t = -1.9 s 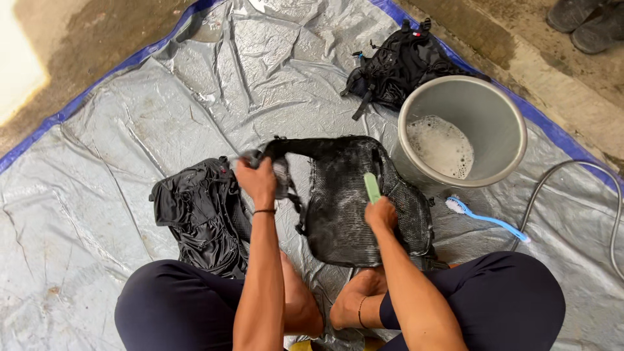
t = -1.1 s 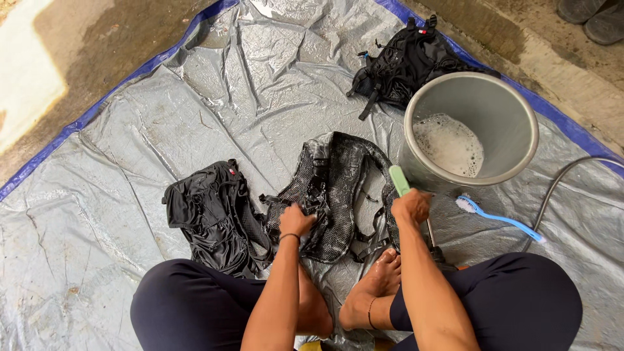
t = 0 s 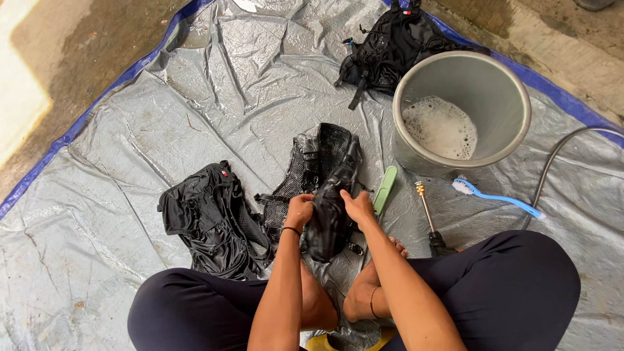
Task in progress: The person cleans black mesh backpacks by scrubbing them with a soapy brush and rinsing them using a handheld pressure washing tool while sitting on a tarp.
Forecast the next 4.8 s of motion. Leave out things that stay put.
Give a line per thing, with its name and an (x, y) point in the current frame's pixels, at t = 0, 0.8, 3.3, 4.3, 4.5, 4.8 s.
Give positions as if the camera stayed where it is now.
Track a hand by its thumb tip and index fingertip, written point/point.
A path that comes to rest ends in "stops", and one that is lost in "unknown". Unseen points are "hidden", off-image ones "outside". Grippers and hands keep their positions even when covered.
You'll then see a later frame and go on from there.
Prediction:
black mesh backpack: (324, 190) (321, 178) (246, 136) (277, 168) (278, 171) (277, 163)
cordless pressure washer gun: (438, 244) (438, 244) (418, 125) (348, 236) (342, 249) (349, 260)
left hand: (319, 204)/(319, 197) (293, 196)/(298, 201) (218, 81)/(202, 110) (241, 183)/(239, 191) (234, 189)/(242, 182) (229, 170)/(239, 156)
right hand: (342, 192)/(360, 195) (310, 176)/(319, 192) (416, 197)/(406, 172) (359, 280)/(361, 244) (355, 290)/(365, 267) (375, 298)/(368, 251)

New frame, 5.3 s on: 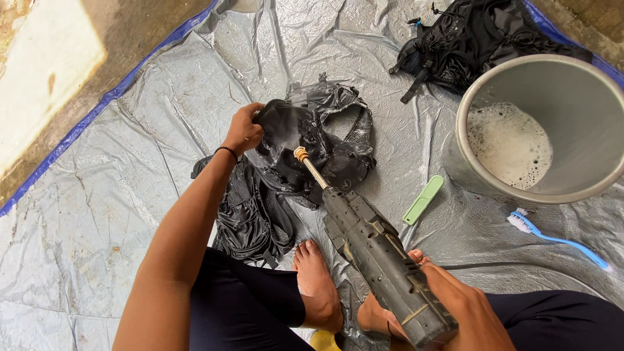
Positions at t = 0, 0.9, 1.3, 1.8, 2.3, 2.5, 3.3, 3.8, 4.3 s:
black mesh backpack: (312, 144) (290, 128) (293, 150) (294, 138) (295, 140) (294, 139) (297, 139) (299, 137) (297, 142)
cordless pressure washer gun: (382, 261) (387, 239) (393, 240) (377, 276) (378, 274) (380, 276) (386, 265) (386, 257) (368, 255)
left hand: (257, 133)/(272, 117) (249, 89)/(241, 86) (265, 131)/(255, 135) (257, 124)/(264, 132) (255, 120)/(252, 138) (252, 118)/(254, 131) (262, 130)/(267, 129) (262, 131)/(265, 127) (275, 144)/(269, 156)
right hand: (423, 323)/(412, 259) (412, 300)/(421, 287) (397, 295)/(422, 288) (400, 333)/(403, 292) (408, 330)/(400, 283) (399, 334)/(396, 279) (394, 322)/(400, 303) (390, 312)/(402, 296) (375, 304)/(396, 274)

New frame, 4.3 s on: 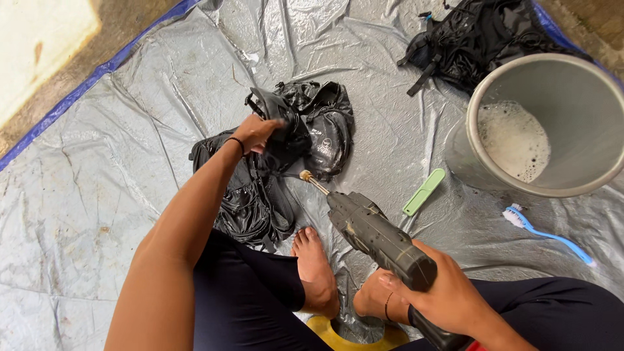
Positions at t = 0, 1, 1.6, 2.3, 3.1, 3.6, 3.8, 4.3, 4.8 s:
black mesh backpack: (307, 127) (343, 63) (322, 130) (318, 126) (318, 127) (313, 123) (314, 121) (305, 135) (299, 137)
cordless pressure washer gun: (378, 239) (437, 227) (410, 234) (384, 244) (364, 210) (343, 177) (357, 177) (364, 189) (363, 193)
left hand: (285, 127)/(278, 139) (329, 30)/(323, 12) (271, 162)/(271, 170) (265, 152)/(264, 155) (260, 159)/(260, 153) (283, 146)/(275, 149) (322, 154)/(317, 152) (334, 165)/(328, 173) (363, 176)/(359, 165)
right hand: (385, 286)/(405, 258) (425, 288)/(449, 213) (405, 294)/(418, 221) (378, 296)/(395, 225) (365, 254)/(378, 203) (325, 199)/(358, 177) (337, 197)/(374, 175) (345, 210)/(383, 187) (343, 212)/(368, 196)

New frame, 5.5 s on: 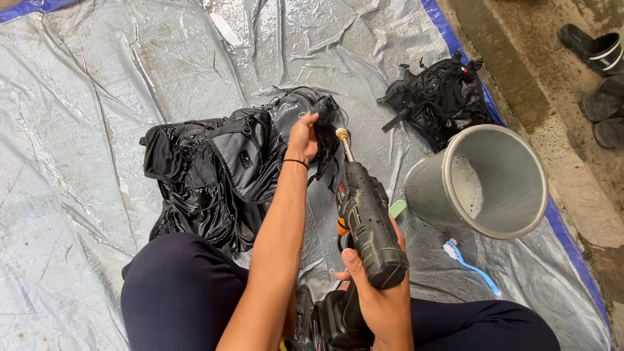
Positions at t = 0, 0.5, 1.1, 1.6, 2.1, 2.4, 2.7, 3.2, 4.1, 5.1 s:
black mesh backpack: (278, 141) (275, 140) (291, 128) (290, 130) (289, 129) (291, 132) (290, 130) (285, 132) (283, 133) (292, 146)
cordless pressure washer gun: (371, 224) (329, 217) (351, 219) (334, 226) (331, 233) (327, 231) (328, 227) (335, 197) (360, 221) (381, 224)
left hand: (322, 117)/(314, 111) (315, 129)/(306, 117) (290, 144)/(288, 132) (287, 140)/(282, 137) (287, 140)/(282, 138) (289, 140)/(287, 138) (288, 141)/(286, 139) (291, 149)/(289, 147) (297, 157)/(288, 143) (332, 197)/(319, 171)
right hand: (348, 255)/(385, 221) (315, 246)/(348, 210) (334, 254)/(368, 213) (321, 256)/(350, 217) (318, 262)/(344, 224) (313, 262)/(340, 221) (314, 258)/(344, 219) (320, 226)/(350, 192) (347, 258)/(373, 216) (368, 247)/(388, 229)

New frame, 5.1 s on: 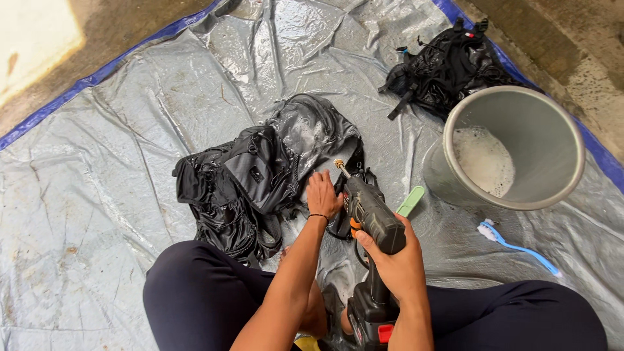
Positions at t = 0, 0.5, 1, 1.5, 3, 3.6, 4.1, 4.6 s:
black mesh backpack: (297, 154) (300, 153) (294, 159) (301, 164) (352, 107) (347, 136) stops
cordless pressure washer gun: (373, 214) (379, 221) (379, 210) (368, 219) (447, 235) (384, 211) (392, 214) (392, 219)
left hand: (346, 196)/(328, 173) (348, 192)/(348, 192) (351, 208)/(333, 217) (344, 205)/(338, 212) (346, 109)/(353, 99) (345, 195)/(340, 175) (344, 203)/(328, 168) (305, 159)/(303, 160)
right hand: (360, 239)/(384, 219) (366, 241)/(390, 226) (367, 233)/(389, 217) (358, 242)/(376, 218) (427, 286)/(470, 227) (367, 225)/(391, 211) (393, 235)/(384, 236) (378, 244)/(389, 234)

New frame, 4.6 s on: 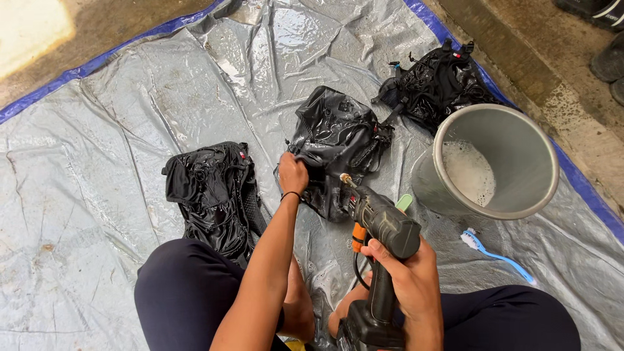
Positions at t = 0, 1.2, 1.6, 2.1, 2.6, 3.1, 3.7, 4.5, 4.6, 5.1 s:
black mesh backpack: (336, 146) (328, 149) (338, 132) (383, 76) (310, 157) (311, 169) (316, 190) (321, 172) (327, 164) (325, 162)
cordless pressure washer gun: (383, 222) (418, 224) (450, 233) (475, 244) (438, 230) (407, 223) (421, 226) (363, 228) (362, 230) (355, 244)
left hand: (298, 164)/(296, 165) (347, 226)/(353, 196) (341, 153)/(345, 157) outside/(375, 14) (297, 187)/(283, 180) (358, 237)/(353, 236) (322, 168)/(321, 167) (289, 140)/(302, 153) (293, 144)/(301, 154) (286, 136)/(294, 137)
right hand: (371, 245)/(380, 236) (396, 251)/(428, 218) (428, 267)/(434, 247) (449, 290)/(477, 241) (416, 263)/(423, 239) (387, 255)/(417, 212) (403, 257)/(424, 220) (348, 271)/(377, 212) (345, 279)/(375, 214) (338, 303)/(374, 220)

